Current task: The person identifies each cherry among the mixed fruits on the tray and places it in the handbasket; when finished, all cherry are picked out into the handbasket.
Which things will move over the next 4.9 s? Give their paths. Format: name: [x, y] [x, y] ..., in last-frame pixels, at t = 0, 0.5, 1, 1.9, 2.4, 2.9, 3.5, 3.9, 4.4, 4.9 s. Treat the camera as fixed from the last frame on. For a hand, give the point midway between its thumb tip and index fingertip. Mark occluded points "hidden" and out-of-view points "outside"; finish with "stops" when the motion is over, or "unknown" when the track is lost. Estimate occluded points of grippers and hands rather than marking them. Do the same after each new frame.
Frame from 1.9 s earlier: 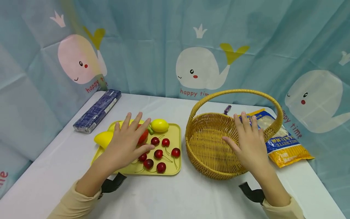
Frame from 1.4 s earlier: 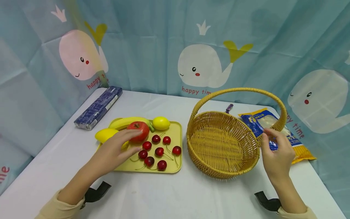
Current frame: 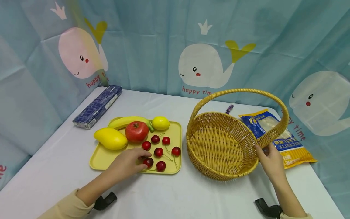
dark red cherry: [148, 162] [149, 163] [149, 161] [191, 144] [212, 147] [217, 152] [214, 158] [214, 161] stops
left hand: [145, 163] [147, 166] [147, 164] [188, 146] [210, 149] [216, 155] [213, 162] [211, 163] [211, 150] [172, 153]

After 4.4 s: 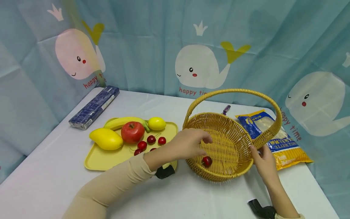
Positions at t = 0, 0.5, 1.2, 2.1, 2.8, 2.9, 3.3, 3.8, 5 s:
dark red cherry: [156, 166] [156, 166] [156, 166] [155, 166] [173, 151] [179, 151] [203, 146] [208, 143] [204, 150]
left hand: [206, 150] [166, 153] [154, 169] [154, 170] [171, 154] [178, 154] [201, 149] [208, 146] [204, 151]

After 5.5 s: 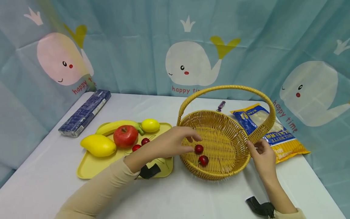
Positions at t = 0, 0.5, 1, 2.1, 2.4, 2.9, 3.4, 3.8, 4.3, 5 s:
red cherry: [149, 155] [149, 155] [149, 155] [149, 155] [156, 148] [186, 148] [212, 155] [216, 158] [216, 162] [214, 162]
left hand: [194, 146] [157, 152] [147, 157] [149, 158] [156, 151] [186, 150] [211, 157] [217, 160] [214, 166] [212, 157]

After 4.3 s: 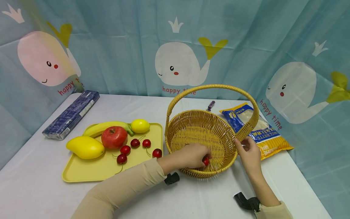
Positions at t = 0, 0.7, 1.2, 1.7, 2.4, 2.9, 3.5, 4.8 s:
red cherry: [157, 153] [157, 153] [157, 153] [157, 153] [156, 155] [156, 155] [164, 147] [199, 147]
left hand: [204, 164] [201, 155] [167, 146] [154, 151] [156, 156] [156, 156] [163, 150] [200, 148]

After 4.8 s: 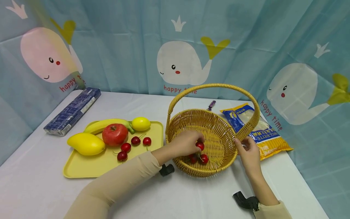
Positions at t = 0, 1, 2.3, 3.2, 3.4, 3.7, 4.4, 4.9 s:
dark red cherry: [122, 156] [122, 156] [122, 156] [123, 159] [124, 157] [133, 152] [172, 147] [193, 141]
left hand: [200, 147] [200, 149] [121, 155] [122, 161] [124, 158] [132, 154] [172, 150] [193, 144]

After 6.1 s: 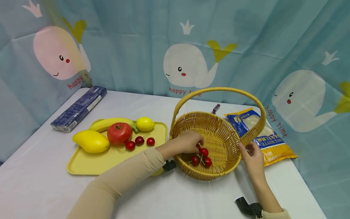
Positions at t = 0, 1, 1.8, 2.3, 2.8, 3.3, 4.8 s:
small red cherry: [150, 142] [150, 142] [151, 142] [151, 145] [152, 142] [166, 143] [190, 157]
left hand: [197, 149] [155, 142] [150, 143] [150, 147] [150, 144] [164, 144] [187, 157]

